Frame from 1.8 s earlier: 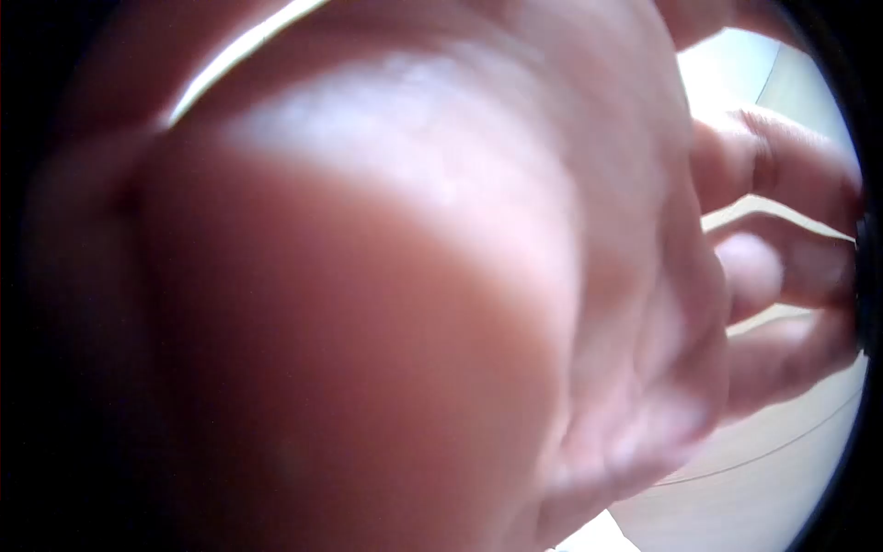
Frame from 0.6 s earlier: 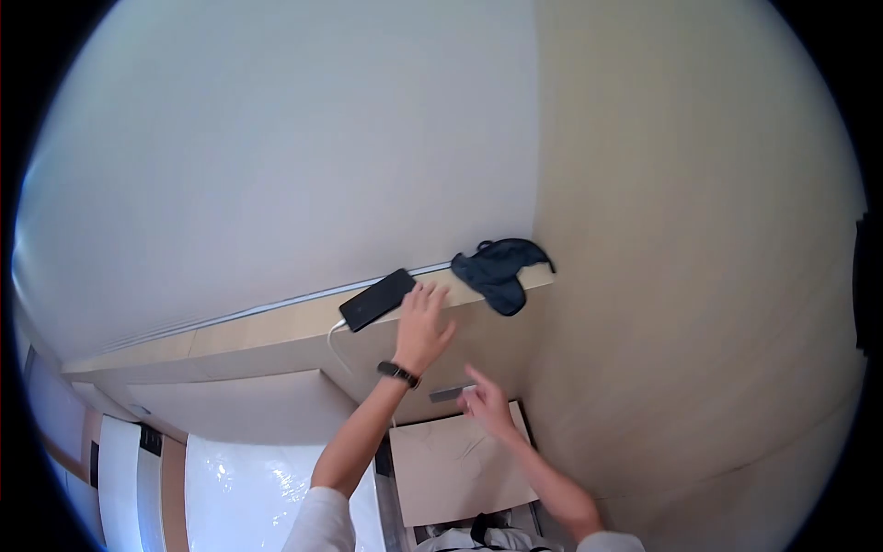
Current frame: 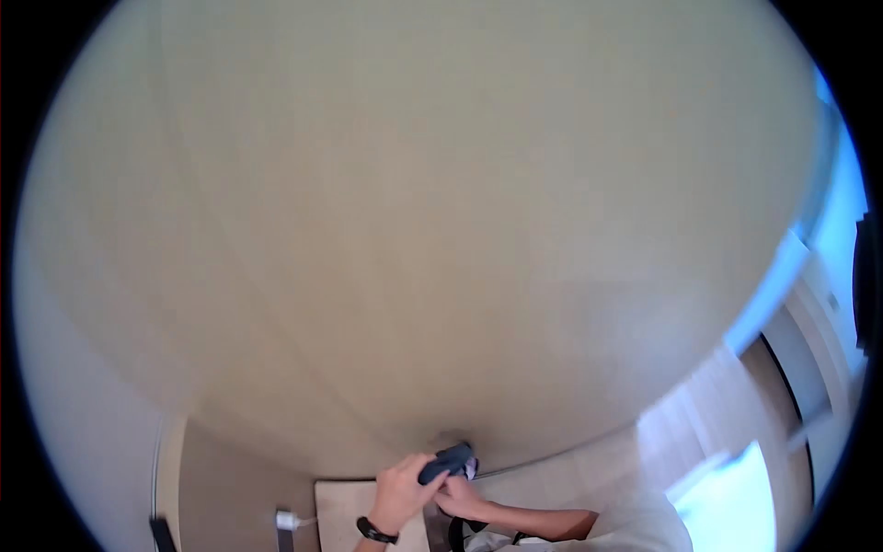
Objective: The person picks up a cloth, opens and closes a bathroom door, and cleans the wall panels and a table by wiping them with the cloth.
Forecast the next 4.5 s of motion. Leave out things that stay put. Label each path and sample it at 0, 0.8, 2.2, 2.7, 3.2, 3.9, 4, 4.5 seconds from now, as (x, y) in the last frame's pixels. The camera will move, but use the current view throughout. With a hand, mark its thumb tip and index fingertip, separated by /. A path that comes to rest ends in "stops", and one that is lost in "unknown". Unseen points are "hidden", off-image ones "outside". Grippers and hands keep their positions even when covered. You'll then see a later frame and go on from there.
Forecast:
purple and black cloth: (450, 462) (674, 457) (757, 293) (717, 228) (671, 204) (602, 154) (596, 151) (551, 155)
left hand: (440, 472)/(425, 463) (717, 458)/(719, 447) (706, 180)/(692, 173) (666, 190)/(659, 186) (636, 211)/(633, 212) (568, 145)/(565, 154) (561, 143)/(558, 153) (550, 157)/(554, 159)
right hand: (425, 492)/(420, 483) (697, 462)/(703, 454) (763, 277)/(757, 278) (720, 213)/(716, 212) (673, 187)/(668, 186) (602, 139)/(598, 139) (594, 136)/(590, 137) (554, 136)/(550, 138)

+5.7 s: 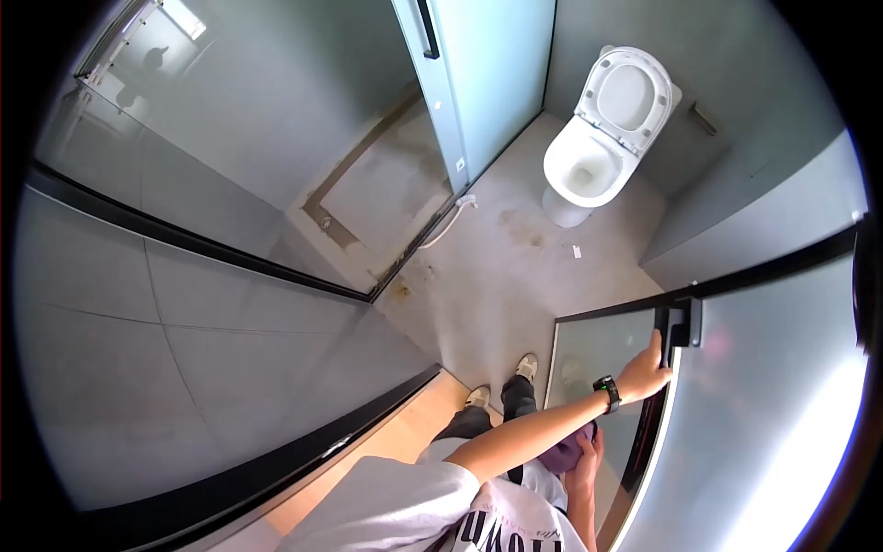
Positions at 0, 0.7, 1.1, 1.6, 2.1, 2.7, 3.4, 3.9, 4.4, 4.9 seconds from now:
purple and black cloth: (566, 450) (543, 353) (528, 334) (520, 395) (543, 480) (550, 478) (477, 507) (263, 478) (139, 360) (110, 272)
frosted glass door with black frame: (643, 448) (613, 436) (613, 425) (591, 448) (625, 448) (606, 437) (602, 450) stops
left hand: (666, 368)/(659, 339) (637, 402)/(639, 369) (627, 397)/(631, 361) (622, 375)/(621, 358) (617, 342)/(612, 341) (543, 365)/(544, 373) (517, 455)/(515, 436) (249, 466)/(252, 455) (121, 345)/(117, 333) (97, 277)/(94, 261)
right hand: (584, 436)/(589, 419) (560, 350)/(569, 343) (545, 334)/(553, 326) (537, 398)/(535, 391) (561, 471)/(565, 458) (558, 465)/(555, 457) (480, 489)/(478, 475) (272, 464)/(269, 453) (163, 380)/(164, 375) (120, 274)/(126, 253)

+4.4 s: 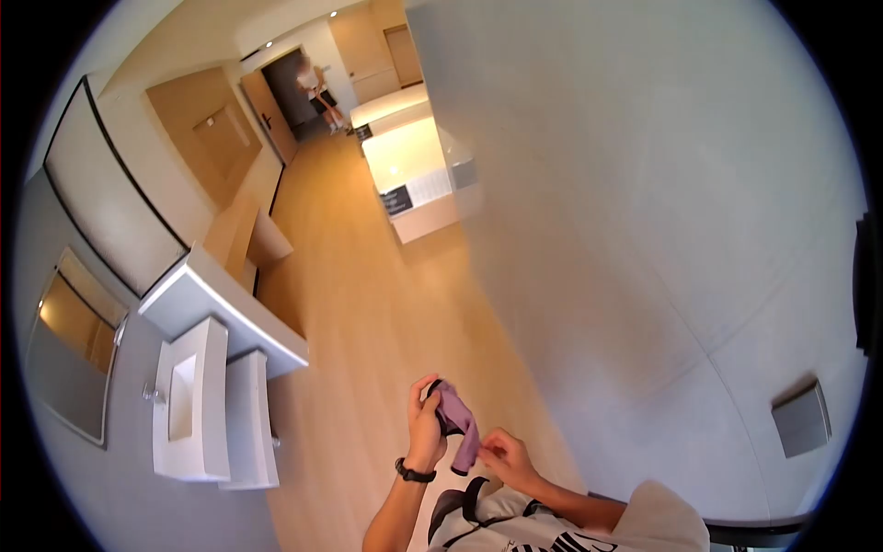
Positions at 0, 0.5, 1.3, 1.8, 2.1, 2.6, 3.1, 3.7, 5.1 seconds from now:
purple and black cloth: (457, 421) (459, 294) (492, 42) (423, 1) (427, 97) (457, 70) (478, 142) (497, 193) (595, 396)
left hand: (440, 393)/(437, 374) (432, 285)/(440, 263) (422, 118)/(427, 107) (438, 105)/(434, 92) (417, 107)/(416, 97) (419, 113)/(418, 102) (418, 128)/(419, 115) (442, 198)/(450, 181) (520, 260)/(523, 242)
right hand: (479, 455)/(481, 449) (467, 303)/(493, 288) (488, 54)/(489, 25) (429, 9)/outside (425, 99)/(428, 89) (469, 83)/(470, 73) (480, 141)/(486, 131) (500, 178)/(510, 174) (596, 380)/(616, 408)

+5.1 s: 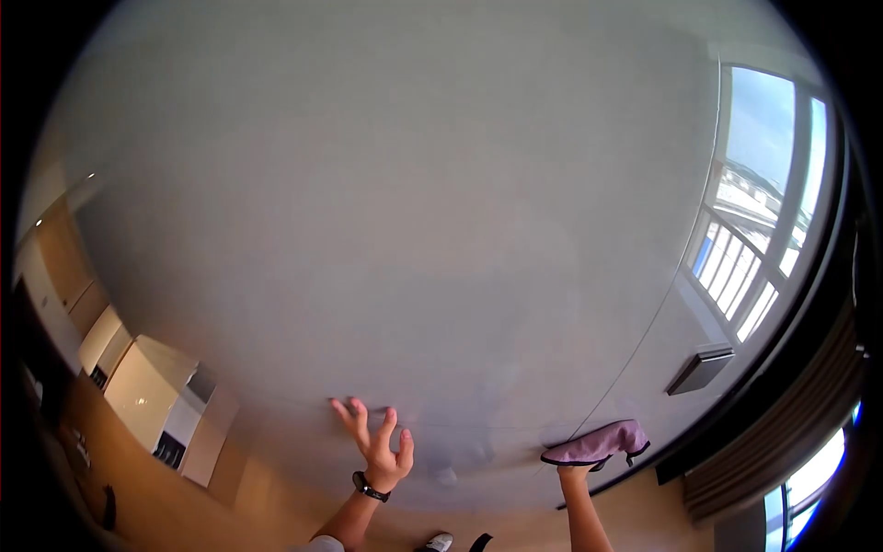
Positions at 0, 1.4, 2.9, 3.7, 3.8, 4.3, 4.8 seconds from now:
purple and black cloth: (596, 444) (531, 190) (146, 103) (68, 230) (73, 233) (84, 147) (70, 200)
left hand: (401, 432)/(391, 408) (250, 383)/(223, 348) (140, 336)/(131, 319) (117, 319)/(107, 303) stops
right hand: (580, 438)/(620, 427) (528, 159)/(543, 125) (117, 97)/(149, 40) (69, 236)/(63, 221) (73, 236)/(66, 221) (95, 155)/(102, 150) (72, 202)/(64, 192)

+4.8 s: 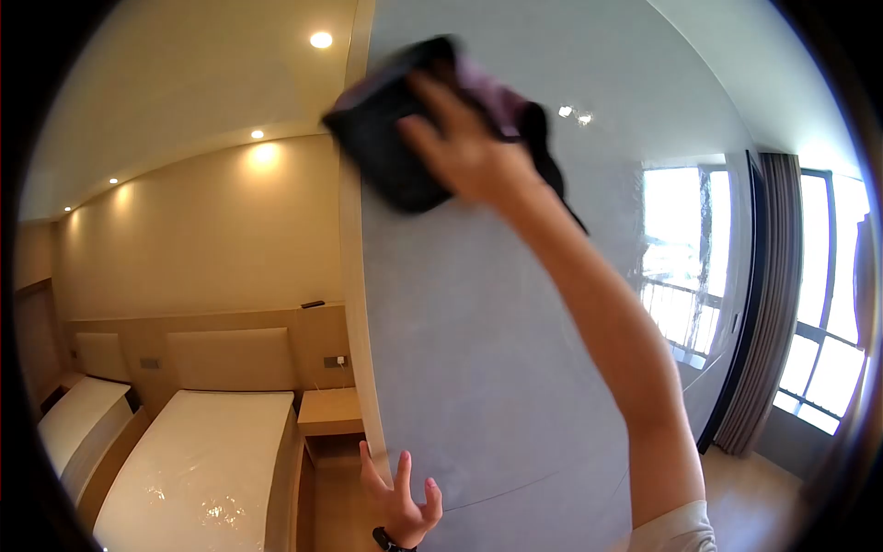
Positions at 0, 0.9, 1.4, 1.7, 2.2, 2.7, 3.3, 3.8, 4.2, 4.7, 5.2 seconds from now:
purple and black cloth: (435, 124) (430, 373) (345, 107) (602, 124) (681, 258) (694, 274) (709, 302) (712, 197) (683, 249) (739, 223) (729, 231)
left hand: (427, 482)/(405, 452) (425, 484)/(391, 454) (419, 484)/(394, 455) (427, 482)/(403, 452) (434, 433)/(403, 388) (560, 375)/(553, 329) (619, 418)/(609, 398) (638, 411)/(626, 395) (673, 387)/(672, 370) (679, 378)/(678, 366) (681, 391)/(680, 375)
right hand: (421, 131)/(423, 83) (424, 398)/(405, 359) (320, 106)/(338, 61) (587, 126)/(590, 107) (669, 246)/(685, 236) (682, 272)/(690, 256) (699, 301)/(707, 290) (702, 205)/(699, 207) (689, 265)/(680, 245) (736, 224)/(736, 217) (727, 234)/(725, 233)

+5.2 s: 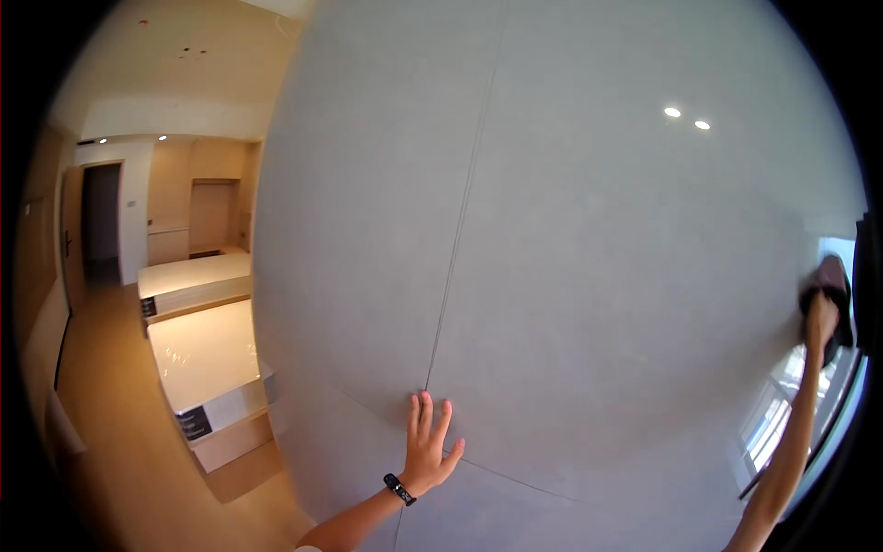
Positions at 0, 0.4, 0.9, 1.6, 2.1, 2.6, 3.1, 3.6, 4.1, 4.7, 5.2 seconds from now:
purple and black cloth: (826, 297) (598, 158) (695, 193) (843, 323) (751, 268) (750, 435) (811, 211) (765, 366) (837, 244) (780, 356) (839, 346)
left hand: (462, 441)/(449, 402) (448, 453)/(439, 414) (505, 466)/(486, 408) (509, 456)/(481, 395) (570, 461)/(552, 400) (577, 455)/(558, 395) stops
right hand: (820, 299)/(820, 299) (550, 163)/(568, 131) (681, 196)/(679, 162) (830, 315)/(830, 313) (739, 281)/(744, 239) (729, 434)/(754, 407) (793, 197)/(802, 178) (736, 378)/(765, 342) (831, 229)/(837, 220) (757, 371)/(770, 342) (829, 338)/(839, 326)

